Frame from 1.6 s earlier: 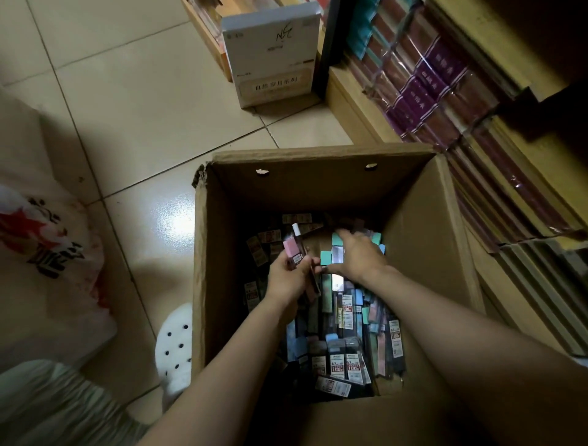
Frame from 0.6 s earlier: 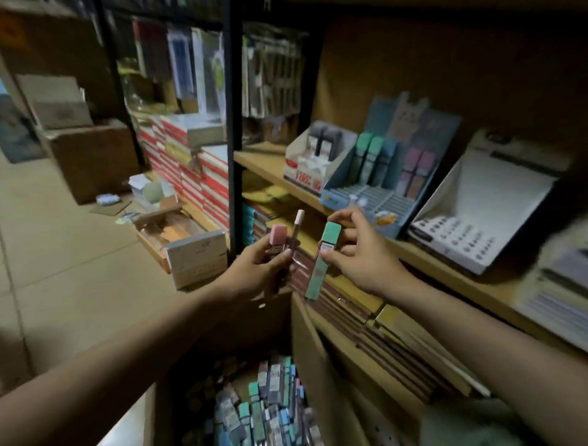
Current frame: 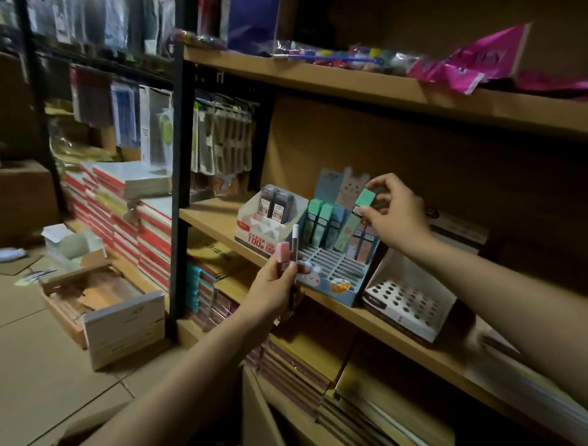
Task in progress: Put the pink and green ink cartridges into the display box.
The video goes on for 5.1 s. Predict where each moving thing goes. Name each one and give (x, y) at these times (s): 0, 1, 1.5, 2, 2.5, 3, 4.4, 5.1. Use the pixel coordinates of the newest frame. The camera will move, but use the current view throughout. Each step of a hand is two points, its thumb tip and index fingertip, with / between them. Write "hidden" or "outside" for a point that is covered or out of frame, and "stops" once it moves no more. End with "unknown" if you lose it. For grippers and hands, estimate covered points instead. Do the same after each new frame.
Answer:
pink refill case: (283, 265) (268, 257) (272, 261) (325, 276) (385, 303) (359, 289) (354, 286) (329, 298)
thin white-capped refill tube: (294, 253) (284, 247) (290, 242) (415, 242) (418, 251) (403, 251) (391, 252) (388, 253)
green refill case: (353, 221) (307, 221) stops
left hand: (295, 262)/(308, 259) (281, 258)/(290, 249) (286, 255)/(300, 259) (337, 279)/(343, 287) (389, 311)/(395, 287) (384, 297)/(364, 283) (376, 293)/(357, 285) (364, 318)/(354, 308)
right hand: (358, 207)/(365, 187) (310, 216)/(315, 203) (289, 233)/(288, 217) (416, 225)/(428, 204) (416, 236)/(429, 218) (405, 236)/(415, 219) (396, 231)/(401, 228) (329, 275)/(325, 260)

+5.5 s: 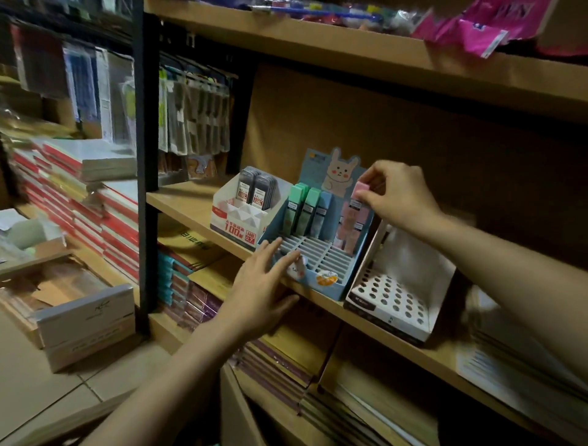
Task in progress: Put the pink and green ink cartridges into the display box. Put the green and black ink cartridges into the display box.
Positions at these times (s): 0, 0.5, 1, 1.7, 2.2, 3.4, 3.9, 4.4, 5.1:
pink refill case: (351, 211) (342, 225) (342, 232) (342, 232) (342, 232) (342, 232) hidden hidden hidden
green refill case: hidden hidden hidden outside outside (353, 258) (319, 209) (304, 212) (303, 212)
black refill case with white label: hidden hidden hidden outside outside (256, 264) (257, 251) (256, 254) (249, 246)
left hand: (297, 296)/(300, 246) (299, 297)/(301, 244) (282, 324)/(290, 277) outside outside (262, 267)/(253, 212) (260, 247)/(267, 234) (260, 250)/(266, 237) (252, 243)/(258, 228)
right hand: (354, 191)/(356, 181) (346, 207)/(349, 203) (340, 204)/(337, 199) outside outside (349, 251)/(365, 215) (322, 199)/(332, 183) (307, 204)/(314, 192) (313, 199)/(312, 180)

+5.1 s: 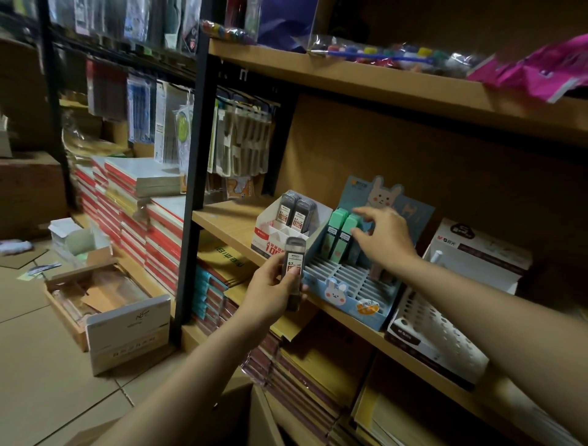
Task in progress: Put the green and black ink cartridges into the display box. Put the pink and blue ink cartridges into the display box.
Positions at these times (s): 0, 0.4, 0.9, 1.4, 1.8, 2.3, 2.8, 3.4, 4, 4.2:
black refill case with white label: (294, 270) (295, 265) (309, 200) (315, 219) (312, 221) (312, 227) stops
left hand: (296, 268)/(302, 253) (296, 260)/(302, 246) (303, 270)/(295, 234) (303, 272)/(299, 233) (301, 275)/(298, 232) (297, 289)/(296, 240) outside outside outside outside
right hand: (354, 225)/(354, 207) (297, 234)/(297, 213) (323, 171)/(325, 164) (321, 197)/(321, 190) (314, 205)/(319, 199) (323, 200)/(326, 192) outside outside outside outside

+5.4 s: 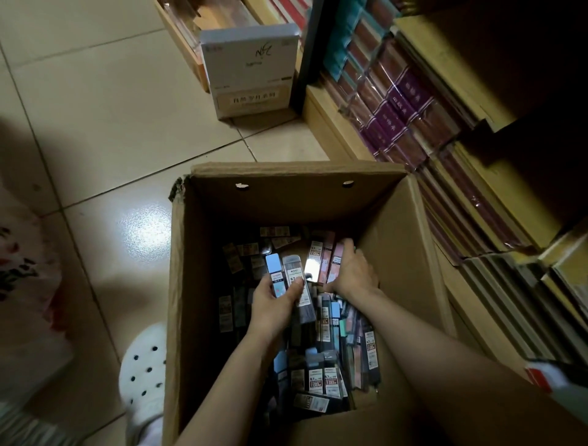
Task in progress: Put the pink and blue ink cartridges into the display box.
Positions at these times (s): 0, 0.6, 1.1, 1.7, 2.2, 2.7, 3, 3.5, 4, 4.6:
blue refill case: (277, 279) (356, 209) hidden outside hidden hidden hidden hidden hidden hidden
black refill case with white label: (299, 288) (374, 222) hidden outside outside outside hidden hidden hidden outside
pink refill case: (335, 263) (420, 204) hidden hidden hidden hidden hidden hidden hidden hidden
left hand: (300, 279)/(297, 273) (374, 212)/(380, 199) unknown
right hand: (324, 288)/(341, 247) (411, 201)/(427, 132) unknown

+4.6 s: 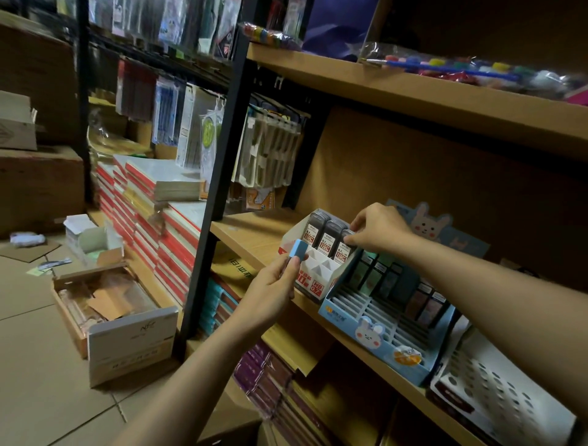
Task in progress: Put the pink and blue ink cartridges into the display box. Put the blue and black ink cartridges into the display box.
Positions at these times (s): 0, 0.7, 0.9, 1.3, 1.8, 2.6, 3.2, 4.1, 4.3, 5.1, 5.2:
blue refill case: (296, 257) (298, 262) (328, 273) (428, 275) (412, 272) (407, 281) (411, 289) stops
left hand: (297, 256)/(310, 254) (300, 257)/(312, 269) (330, 270)/(341, 283) (371, 326)/(375, 301) (356, 357)/(378, 310) (353, 355)/(377, 309) (304, 428)/(311, 401) outside outside outside (280, 433)/(293, 428)
right hand: (345, 239)/(349, 234) (355, 229)/(353, 224) (346, 254)/(340, 245) (442, 253)/(442, 238) (417, 249)/(422, 241) (414, 258)/(420, 248) (358, 392)/(349, 385) outside outside outside outside/(318, 430)

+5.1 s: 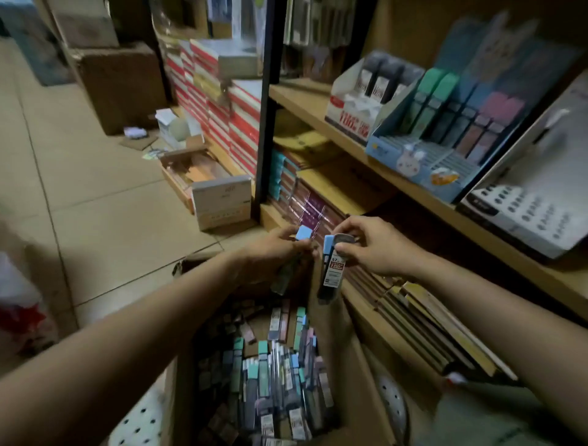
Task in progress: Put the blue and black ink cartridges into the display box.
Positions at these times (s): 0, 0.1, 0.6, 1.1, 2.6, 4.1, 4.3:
blue refill case: (293, 257) (307, 236) (379, 183) (336, 122) (329, 126) (378, 132) (377, 133)
blue refill case: (326, 256) (346, 234) (411, 172) (359, 121) (352, 121) (457, 104) (454, 106)
black refill case with white label: (335, 269) (354, 251) (414, 199) (464, 89) (391, 78) (400, 77) (400, 77)
left hand: (310, 238)/(317, 237) (324, 218)/(335, 220) (418, 172)/(430, 177) (363, 95)/(372, 102) (353, 104)/(360, 108) (384, 128)/(396, 126) (383, 128)/(394, 125)
right hand: (333, 245)/(330, 236) (356, 223)/(352, 215) (432, 161)/(422, 153) (485, 56)/(487, 40) (408, 53)/(401, 57) (465, 85)/(475, 65) (460, 87)/(472, 68)

